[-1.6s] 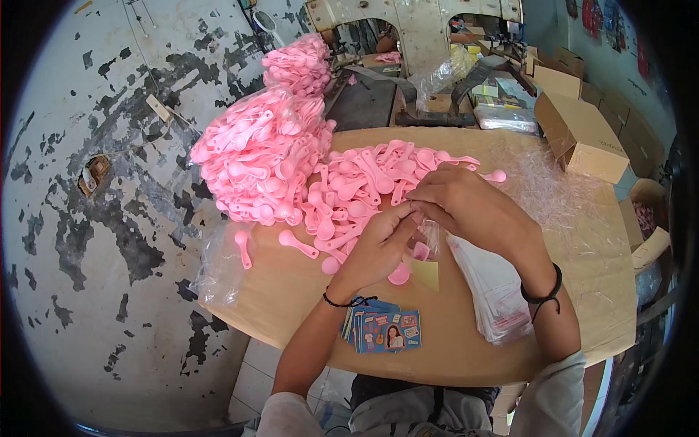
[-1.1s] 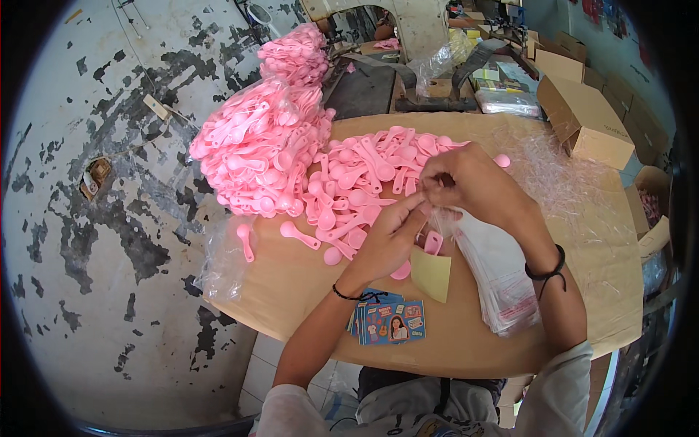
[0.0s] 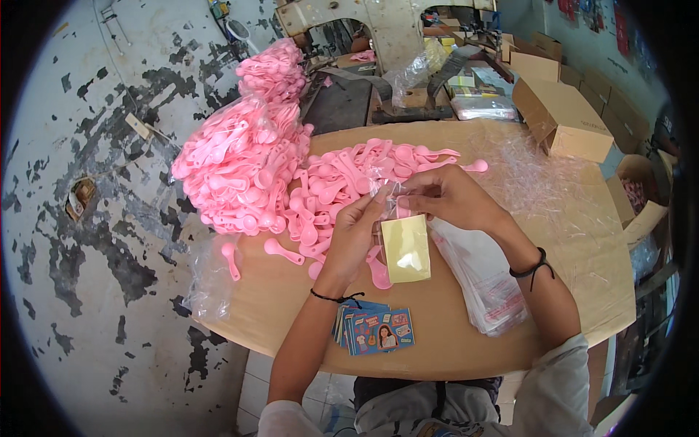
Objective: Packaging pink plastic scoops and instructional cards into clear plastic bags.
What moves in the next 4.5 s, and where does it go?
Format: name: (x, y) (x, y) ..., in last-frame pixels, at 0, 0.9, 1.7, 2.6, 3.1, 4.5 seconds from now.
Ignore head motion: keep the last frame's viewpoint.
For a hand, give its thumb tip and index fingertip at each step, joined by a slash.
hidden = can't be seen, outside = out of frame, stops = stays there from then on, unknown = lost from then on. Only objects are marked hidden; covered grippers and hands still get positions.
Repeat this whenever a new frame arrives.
clear bag with pink scoop and card: (403, 235) (398, 241) (436, 213) hidden hidden hidden
left hand: (378, 194)/(393, 185) (372, 208)/(384, 200) (374, 205)/(368, 183) (402, 249)/(405, 237) (417, 269)/(429, 248) (444, 279)/(467, 259)
right hand: (403, 207)/(400, 200) (429, 198)/(411, 201) (434, 183)/(427, 176) (614, 373)/(617, 372) (502, 270)/(512, 245) (515, 201)/(510, 198)

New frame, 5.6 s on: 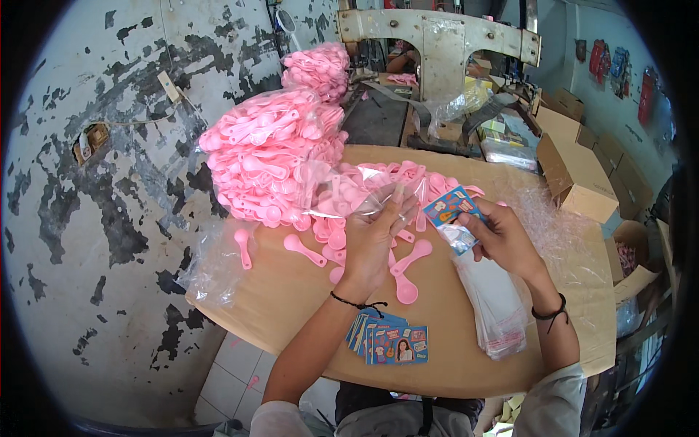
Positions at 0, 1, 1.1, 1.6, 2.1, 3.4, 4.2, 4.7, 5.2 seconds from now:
clear plastic bag: (355, 194) (389, 201) (389, 193) (344, 191) (382, 194) (451, 253) (417, 275) (420, 260) (430, 259)
blue picture card with yellow back: (455, 217) (418, 207) (419, 204) (321, 191) (350, 198) (452, 277) (408, 296) (418, 283) (428, 278)
pink plastic scoop: (412, 256) (412, 256) (412, 256) (412, 256) (478, 189) (453, 244) (423, 266) (419, 250) (435, 247)
left hand: (397, 190)/(402, 184) (379, 188)/(407, 168) (382, 188)/(407, 165) (345, 181)/(339, 154) (371, 191)/(367, 161) (451, 242)/(459, 222) (430, 230)/(431, 218) (414, 215)/(420, 208) (428, 222)/(437, 225)
right hand: (462, 216)/(453, 218) (432, 216)/(425, 213) (431, 214)/(421, 210) (419, 268)/(408, 257) (499, 194)/(498, 185) (459, 209)/(456, 212) (446, 228)/(446, 216) (534, 172)/(521, 171) (559, 171)/(552, 160)

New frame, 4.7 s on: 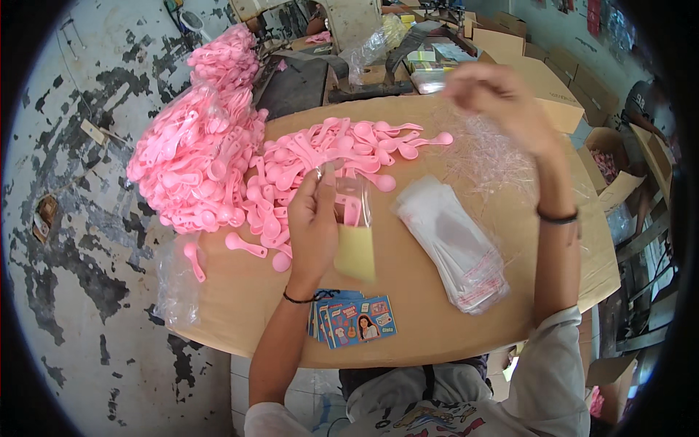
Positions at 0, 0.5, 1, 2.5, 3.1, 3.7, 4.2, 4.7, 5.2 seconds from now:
clear plastic bag: (354, 226) (368, 221) (365, 214) (368, 226) (366, 212) (594, 329) hidden hidden hidden
blue picture card with yellow back: (355, 253) (369, 243) (367, 227) (370, 238) (369, 223) (592, 340) hidden hidden hidden
pink plastic scoop: (352, 214) (372, 205) (363, 190) (363, 203) (360, 192) hidden hidden hidden hidden
clear plastic bag: hidden hidden hidden hidden hidden hidden hidden (456, 241) (363, 200)
left hand: (329, 179)/(339, 168) (353, 180)/(367, 180) (336, 171)/(355, 168) (334, 199)/(352, 192) (359, 215)/(343, 199) (387, 228)/(391, 214) (423, 269)/(438, 244) (421, 261)/(441, 240) (368, 177)/(387, 160)
right hand: (461, 90)/(445, 94) (500, 85)/(489, 75) (369, 182)/(365, 176) (399, 199)/(378, 203) (396, 178)/(394, 179) (602, 311)/(601, 310) (529, 244)/(527, 227) (478, 217)/(483, 222) (387, 166)/(382, 152)

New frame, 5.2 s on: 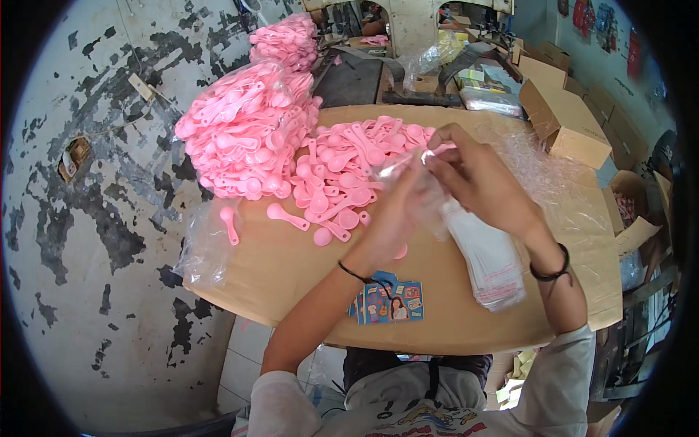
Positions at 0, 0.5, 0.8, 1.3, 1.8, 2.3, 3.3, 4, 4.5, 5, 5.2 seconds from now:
clear plastic bag: (415, 188) (344, 157) (346, 160) (375, 166) (398, 174) (390, 178) (327, 151) (424, 145) (427, 184) (417, 196) (412, 212)
blue picture card with yellow back: (393, 304) (396, 296) (402, 227) (414, 175) (406, 175) (380, 178) (295, 155) (407, 145) (413, 184) (418, 224) (412, 233)
pink plastic scoop: (399, 249) (399, 249) (399, 249) (399, 249) (399, 249) (399, 249) (421, 135) (446, 130) (422, 187) (417, 189) (416, 202)
left hand: (424, 168)/(438, 158) (354, 140)/(358, 135) (353, 138)/(367, 141) (379, 153)/(388, 150) (419, 174)/(408, 140) (411, 179)/(419, 168) (337, 146)/(329, 117) (380, 157)/(390, 145) (440, 211)/(437, 194) (403, 174)/(415, 171) (407, 178)/(416, 176)
right hand: (443, 160)/(439, 148) (393, 291)/(401, 275) (411, 227)/(408, 231) (422, 179)/(418, 181) (415, 185)/(410, 185) (413, 177)/(405, 172) (444, 157)/(439, 145) (457, 139)/(455, 133) (434, 143)/(437, 146) (432, 155)/(430, 144) (421, 176)/(419, 162)

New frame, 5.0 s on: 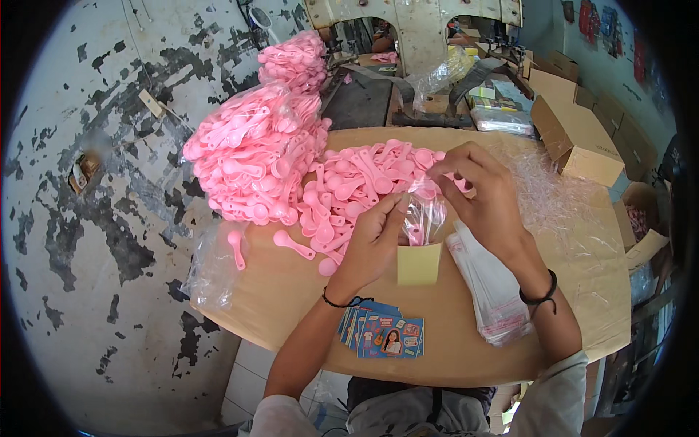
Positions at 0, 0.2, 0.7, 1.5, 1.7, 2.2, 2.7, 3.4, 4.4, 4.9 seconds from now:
clear plastic bag: (421, 232) (415, 248) (413, 248) (403, 224) (415, 225) (419, 236) (418, 247) (591, 345) hidden hidden
blue picture card with yellow back: (418, 264) (412, 273) (406, 276) (402, 251) (415, 247) (420, 249) (419, 259) (587, 358) hidden hidden
pink plastic scoop: (416, 233) (415, 246) (414, 245) (402, 216) (413, 210) (411, 210) (411, 220) hidden hidden hidden
clear plastic bag: hidden hidden hidden hidden hidden hidden hidden hidden (496, 274) (488, 177)
left hand: (408, 208)/(420, 204) (411, 213)/(422, 209) (415, 221)/(421, 216) (391, 191)/(407, 190) (395, 197)/(410, 192) (396, 202)/(408, 189) (391, 217)/(401, 219) (431, 236)/(436, 223) (458, 299)/(480, 279) (468, 283)/(482, 255)
right hand: (436, 191)/(434, 179) (424, 212)/(423, 198) (448, 193)/(447, 183) (427, 216)/(420, 196) (420, 210)/(414, 197) (438, 197)/(425, 189) (451, 214)/(441, 218) (593, 330)/(594, 322) (508, 263)/(514, 259) (504, 170)/(498, 169)

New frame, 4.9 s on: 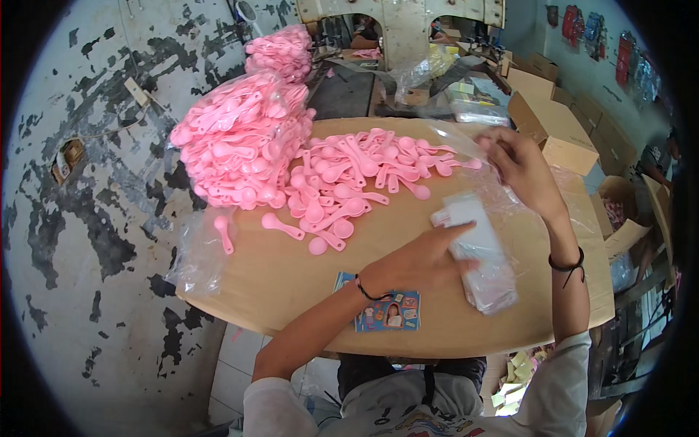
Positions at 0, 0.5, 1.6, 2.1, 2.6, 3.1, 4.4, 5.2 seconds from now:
clear plastic bag: (472, 158) (347, 164) (346, 169) (385, 180) (378, 168) (318, 164) (426, 161) (415, 202)
blue picture card with yellow back: (391, 312) (391, 312) (411, 179) (393, 185) (378, 167) (287, 165) (410, 160) (417, 227)
pink plastic scoop: hidden hidden hidden hidden hidden hidden (450, 156) (410, 200)
left hand: (457, 256)/(468, 231) (355, 159)/(352, 145) (370, 159)/(372, 154) (390, 170)/(393, 146) (364, 163)/(376, 149) (329, 156)/(319, 135) (371, 164)/(370, 149) (418, 217)/(426, 206)
right hand: (487, 152)/(481, 152) (400, 316)/(397, 286) (419, 185)/(419, 184) (406, 190)/(403, 190) (402, 175)/(401, 181) (380, 194)/(382, 190) (459, 144)/(464, 143) (419, 167)/(413, 157)

